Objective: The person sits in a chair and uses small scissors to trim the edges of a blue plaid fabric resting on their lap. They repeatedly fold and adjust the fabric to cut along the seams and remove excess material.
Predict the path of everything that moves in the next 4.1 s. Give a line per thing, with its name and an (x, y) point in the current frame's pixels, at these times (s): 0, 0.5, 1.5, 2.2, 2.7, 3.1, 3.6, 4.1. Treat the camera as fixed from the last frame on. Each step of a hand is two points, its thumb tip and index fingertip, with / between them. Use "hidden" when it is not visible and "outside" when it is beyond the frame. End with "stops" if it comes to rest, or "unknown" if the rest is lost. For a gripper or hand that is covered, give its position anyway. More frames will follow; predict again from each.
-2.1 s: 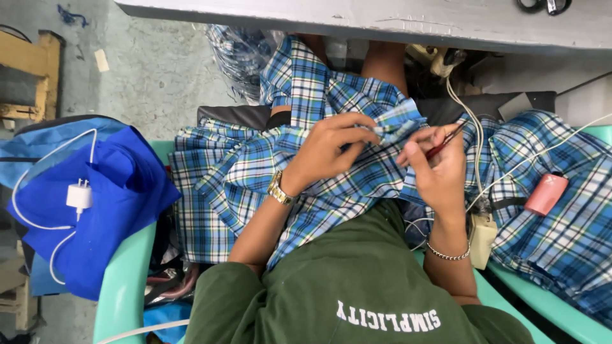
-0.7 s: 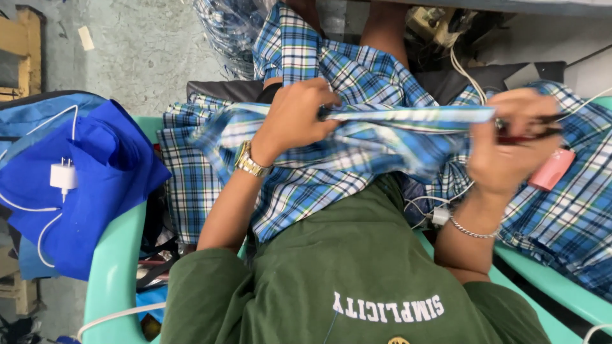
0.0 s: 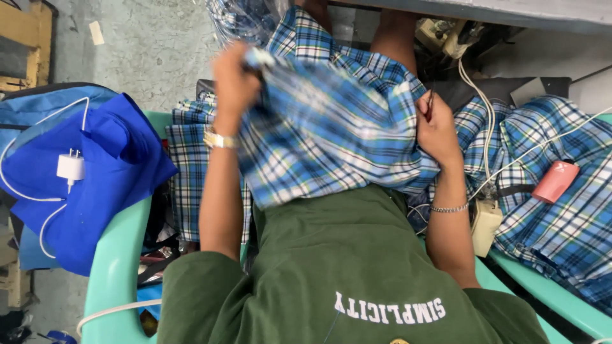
blue plaid fabric garment: (330, 124) (337, 119) (343, 104) (317, 109) (301, 110) (304, 111) (307, 103) (318, 108)
small red-handled thread snips: (429, 103) (484, 160) (447, 139) (373, 63) (365, 62) (359, 61) (352, 60) (449, 126)
left hand: (249, 72)/(257, 61) (310, 78)/(312, 48) (390, 131)/(379, 145) (393, 161)/(362, 171) (391, 161)/(403, 156) (390, 161)/(403, 154) (383, 141)/(384, 144) (399, 127)/(388, 142)
right hand: (419, 109)/(428, 113) (450, 138)/(462, 159) (404, 136)/(435, 146) (368, 67)/(371, 63) (342, 114)/(343, 111) (341, 119)/(341, 108) (338, 71)/(356, 59) (428, 126)/(438, 119)

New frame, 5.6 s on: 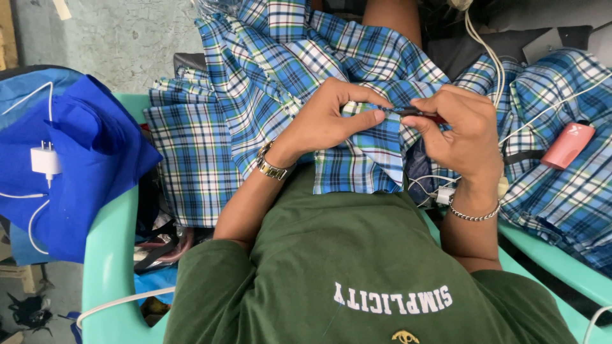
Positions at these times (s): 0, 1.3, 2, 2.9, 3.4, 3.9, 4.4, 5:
small red-handled thread snips: (419, 114) (415, 114) (415, 115) (408, 114) (409, 117) (407, 122) (404, 119) (401, 119)
left hand: (387, 112)/(394, 109) (384, 114)/(400, 109) (386, 119)/(402, 110) (392, 121)/(405, 116) (385, 123)/(400, 113) (390, 130)/(403, 117) (388, 133)/(392, 124) (387, 136)/(389, 128)
right hand: (400, 118)/(419, 112) (397, 117)/(413, 107) (397, 118)/(413, 109) (396, 115)/(408, 109) (396, 119)/(409, 113) (394, 129)/(406, 111) (392, 124)/(404, 112) (390, 126)/(401, 114)

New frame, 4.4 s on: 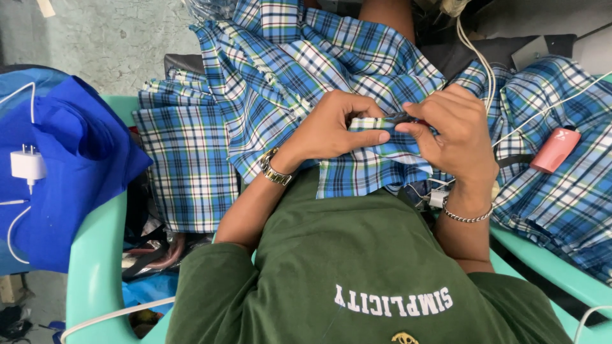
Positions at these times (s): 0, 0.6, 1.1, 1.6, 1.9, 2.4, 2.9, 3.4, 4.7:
left hand: (390, 133)/(394, 125) (389, 136)/(391, 129) (388, 135)/(393, 126) (390, 134)/(398, 118) (391, 137)/(399, 120) (395, 144)/(387, 140) (394, 145)/(392, 132) (394, 148)/(389, 136) (392, 135)/(399, 120)

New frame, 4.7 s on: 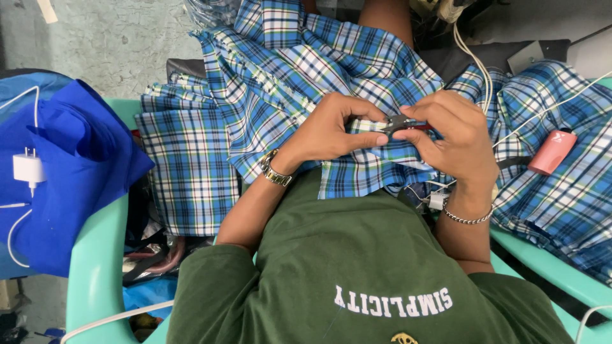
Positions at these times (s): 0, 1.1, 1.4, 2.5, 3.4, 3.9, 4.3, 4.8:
small red-handled thread snips: (405, 124) (421, 117) (405, 123) (401, 120) (432, 118) (508, 73) (442, 110) (426, 112)
left hand: (389, 136)/(396, 121) (383, 124)/(392, 115) (380, 128)/(390, 117) (389, 132)/(396, 117) (396, 125)/(390, 121) (414, 62)/(405, 72) (410, 101)/(404, 109) (405, 118)/(410, 116)
right hand: (392, 128)/(402, 114) (404, 127)/(410, 108) (389, 127)/(402, 112) (389, 124)/(401, 115) (413, 120)/(421, 119) (471, 89)/(484, 41) (417, 117)/(435, 98) (420, 108)/(433, 105)

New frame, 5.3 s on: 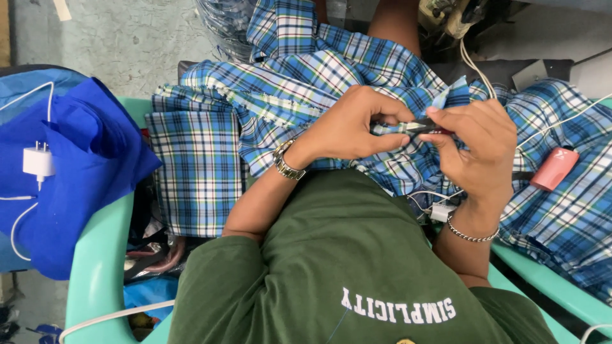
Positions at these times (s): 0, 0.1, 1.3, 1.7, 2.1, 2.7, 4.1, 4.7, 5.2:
blue plaid fabric garment: (323, 93) (326, 93) (329, 92) (327, 92) (328, 93) (328, 94) (317, 91) (297, 84) (307, 79)
small red-handled thread snips: (427, 127) (429, 127) (454, 122) (433, 123) (429, 123) (422, 125) (428, 128) (453, 109) (444, 108)
left hand: (412, 134)/(401, 140) (415, 134)/(408, 139) (413, 129)/(416, 125) (416, 132)/(419, 128) (415, 135)/(416, 131) (415, 138)/(413, 138) (386, 131)/(390, 125) (374, 110)/(342, 117) (382, 108)/(343, 115)
right hand: (420, 124)/(431, 117) (420, 124)/(433, 117) (438, 137)/(455, 109) (414, 129)/(442, 120) (418, 124)/(441, 123) (416, 124)/(436, 127) (402, 126)/(413, 122) (422, 98)/(438, 97) (414, 114)/(441, 97)

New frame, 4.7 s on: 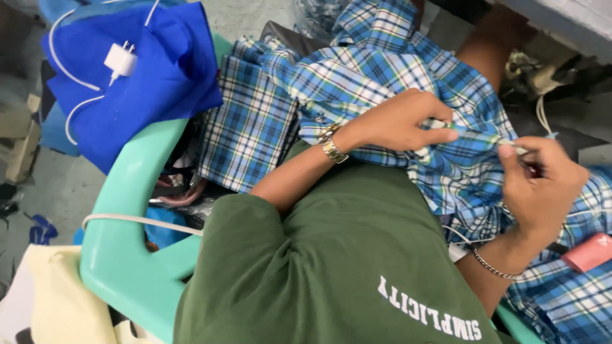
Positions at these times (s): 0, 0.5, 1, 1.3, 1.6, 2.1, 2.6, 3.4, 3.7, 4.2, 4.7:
blue plaid fabric garment: (387, 86) (411, 84) (491, 102) (489, 91) (432, 84) (423, 90) (431, 90) (421, 94) stops
small red-handled thread snips: (529, 164) (524, 160) (573, 224) (573, 227) (547, 173) (524, 149) (523, 148) (510, 149) stops
left hand: (462, 136)/(422, 132) (474, 137)/(429, 130) (541, 179)/(544, 193) (542, 177)/(515, 162) (501, 148)/(514, 143) (485, 146)/(505, 141) (479, 152)/(512, 133) (480, 160)/(504, 141) (481, 155)/(502, 140) (482, 153)/(499, 142) (484, 148)/(500, 144)
right hand: (503, 143)/(516, 148) (491, 155)/(524, 148) (546, 204)/(580, 194) (534, 201)/(569, 207) (507, 171)/(547, 146) (495, 153)/(531, 145) (500, 149)/(527, 139) (488, 153)/(519, 148) (495, 146)/(518, 153) stops

